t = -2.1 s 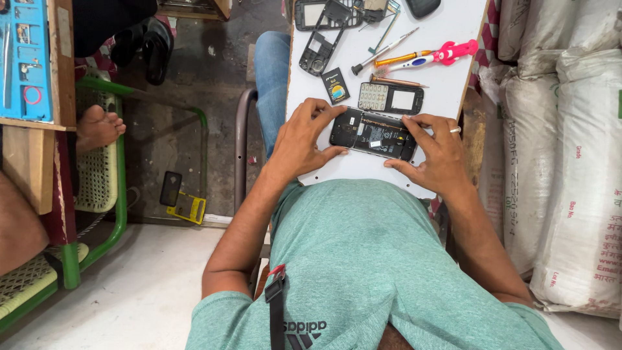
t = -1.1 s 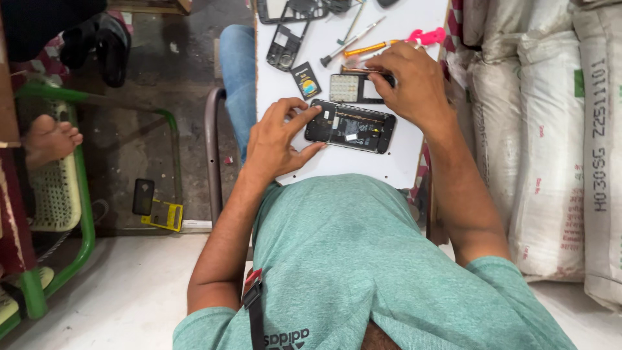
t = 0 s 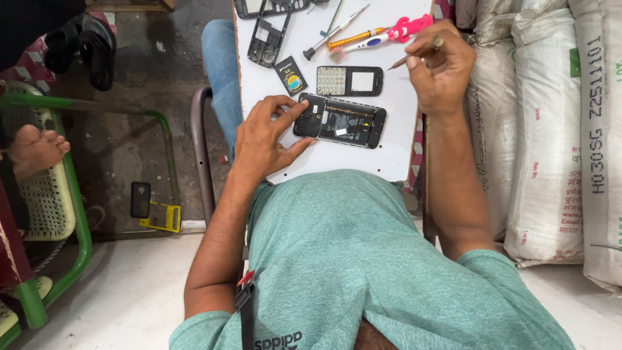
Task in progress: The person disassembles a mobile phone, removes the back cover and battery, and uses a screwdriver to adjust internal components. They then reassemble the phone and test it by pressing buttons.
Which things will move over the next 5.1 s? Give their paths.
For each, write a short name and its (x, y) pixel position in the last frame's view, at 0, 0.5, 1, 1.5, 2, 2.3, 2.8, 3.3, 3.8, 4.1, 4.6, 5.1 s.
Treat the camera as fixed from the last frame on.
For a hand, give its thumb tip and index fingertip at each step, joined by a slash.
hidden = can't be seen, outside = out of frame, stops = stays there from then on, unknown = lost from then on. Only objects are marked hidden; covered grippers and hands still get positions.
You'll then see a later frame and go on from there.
copper precision screwdriver: (416, 54) (418, 66) (401, 72) (380, 75) (377, 99) (365, 110) (365, 109) (366, 136) stops
left hand: (313, 144)/(306, 103) (314, 143)/(308, 101) (315, 142)/(307, 101) (315, 143)/(308, 103) (340, 143)/(336, 117) (343, 141)/(342, 126) (338, 142)/(337, 134) (336, 143)/(330, 140) (336, 145)/(332, 139) stops
right hand: (409, 56)/(412, 46) (413, 66)/(447, 41) (392, 77)/(427, 56) (374, 78)/(403, 58) (381, 101)/(407, 70) (370, 112)/(389, 81) (369, 111)/(391, 83) (359, 142)/(395, 128) (353, 145)/(383, 134) stops

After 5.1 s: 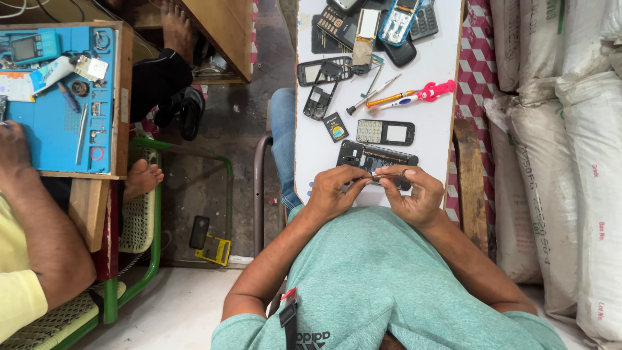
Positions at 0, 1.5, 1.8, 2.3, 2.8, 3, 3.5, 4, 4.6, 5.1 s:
black smartphone with open back: (377, 163) (382, 164) (385, 165) (391, 163) stops
copper precision screwdriver: (392, 175) (390, 151) (368, 150) (371, 154) (364, 156) (363, 157) (354, 158) (350, 156) stops
left hand: (369, 183)/(368, 177) (348, 188)/(347, 172) (353, 191)/(356, 170) (362, 203)/(359, 168) stops
right hand: (384, 181)/(408, 171) (383, 156)/(407, 144) (366, 155)/(383, 142) (367, 160)/(383, 149) (361, 162)/(373, 150) (360, 161)/(371, 151) (350, 164)/(358, 154) (343, 170)/(355, 154) (345, 164)/(357, 149) (341, 165)/(350, 151)

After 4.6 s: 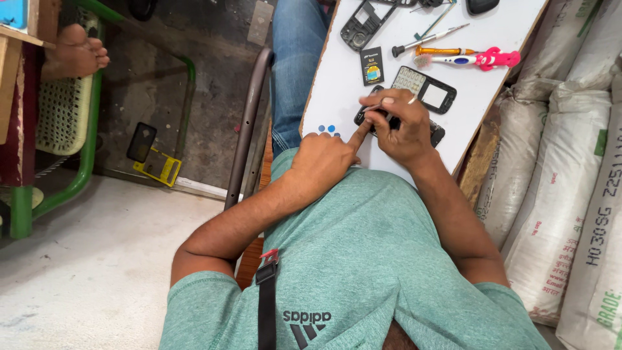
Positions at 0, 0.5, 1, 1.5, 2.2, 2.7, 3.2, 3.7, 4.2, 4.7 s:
black smartphone with open back: (398, 119) (398, 118) (398, 120) (396, 128) (398, 135) (398, 135) (398, 135) (398, 135) (398, 135) (394, 131)
copper precision screwdriver: (375, 106) (375, 106) (374, 110) (458, 96) (455, 102) (449, 107) (446, 121) (432, 135) (426, 133) (413, 97)
left hand: (359, 163)/(368, 120) (357, 162)/(366, 119) (357, 162)/(365, 117) (357, 160)/(366, 115) (409, 135)/(411, 110) (410, 133)/(411, 121) (403, 134)/(406, 124) (395, 142)/(401, 132) (388, 150)/(392, 131) (376, 150)/(380, 108)
right hand: (362, 113)/(389, 99) (359, 113)/(383, 100) (367, 117)/(383, 112) (443, 99)/(486, 93) (445, 102)/(489, 90) (440, 110)/(488, 95) (429, 122)/(480, 117) (414, 132)/(462, 132) (408, 138)/(452, 128) (401, 103)/(441, 91)

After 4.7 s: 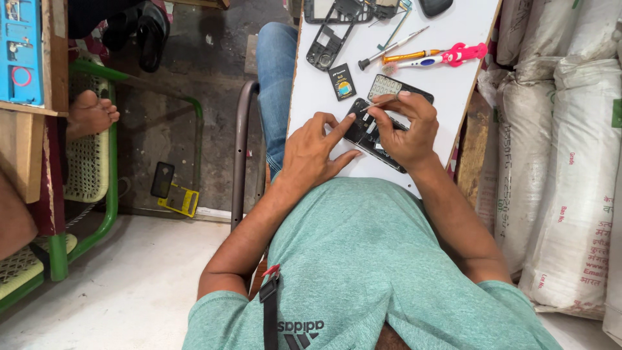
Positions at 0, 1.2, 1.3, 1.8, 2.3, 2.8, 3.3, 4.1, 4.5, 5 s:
copper precision screwdriver: (381, 102) (376, 100) (375, 101) (365, 102) (365, 101) (371, 99) (367, 108) (363, 106) stops
right hand: (373, 109)/(404, 94) (365, 106)/(390, 94) (364, 107)/(387, 95) (358, 108)/(378, 97) (351, 109)/(375, 95) (348, 107)/(379, 91) (348, 107)/(378, 94) (349, 106)/(372, 96) (349, 110)/(365, 100) (350, 112)/(364, 102)

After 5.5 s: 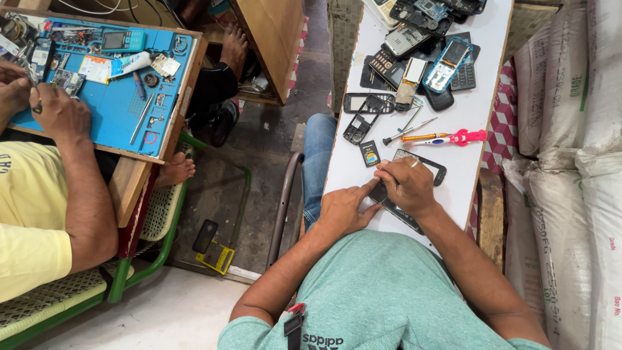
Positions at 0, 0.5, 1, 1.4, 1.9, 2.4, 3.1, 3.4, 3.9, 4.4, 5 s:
black smartphone with open back: (399, 202) (400, 203) (401, 200) (395, 195) (394, 196) (401, 200) (389, 198) (381, 202) stops
copper precision screwdriver: (383, 170) (381, 171) (449, 173) (444, 206) (442, 206) (441, 207) (421, 216) (414, 220) (426, 203) stops
left hand: (381, 209)/(376, 179) (381, 209)/(375, 182) (378, 206)/(375, 174) (375, 206)/(360, 161) (373, 205)/(362, 176) (376, 210)/(371, 175) (404, 226)/(383, 155) (396, 219)/(373, 159) (401, 225)/(379, 161) stops
right hand: (376, 171)/(386, 164) (374, 173)/(385, 165) (442, 174)/(475, 159) (443, 201)/(433, 195) (396, 236)/(423, 195) (413, 232)/(426, 200) (404, 234)/(381, 211) (389, 231)/(389, 214) (400, 201)/(396, 202) stops

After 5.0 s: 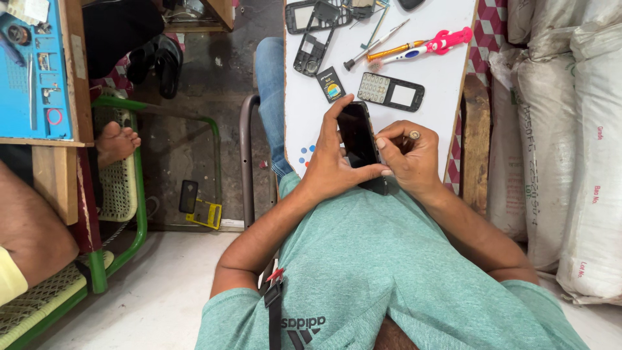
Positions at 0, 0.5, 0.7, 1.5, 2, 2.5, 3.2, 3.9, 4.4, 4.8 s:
black smartphone with open back: (363, 147) (363, 142) (365, 140) (364, 137) (395, 136) (400, 138) (364, 165) stops
copper precision screwdriver: (412, 139) (414, 136) (415, 136) (402, 144) (436, 142) (448, 155) (420, 146) (414, 151) (415, 147) (417, 144)
left hand: (388, 174)/(348, 95) (385, 172)/(347, 92) (374, 157)/(343, 92) (357, 141)/(331, 91) (385, 210)/(385, 157) (443, 347)/(486, 337) (364, 132)/(355, 134) (366, 135)/(357, 136) (367, 130)/(358, 135) (368, 130)/(358, 135)
right hand: (379, 139)/(378, 142) (387, 137)/(380, 136) (390, 137)/(383, 131) (382, 148)/(380, 148) (417, 145)/(412, 145) (423, 150)/(424, 149) (393, 145)/(385, 140) (379, 156)/(376, 154) (381, 152)/(377, 151) (383, 151)/(378, 148)

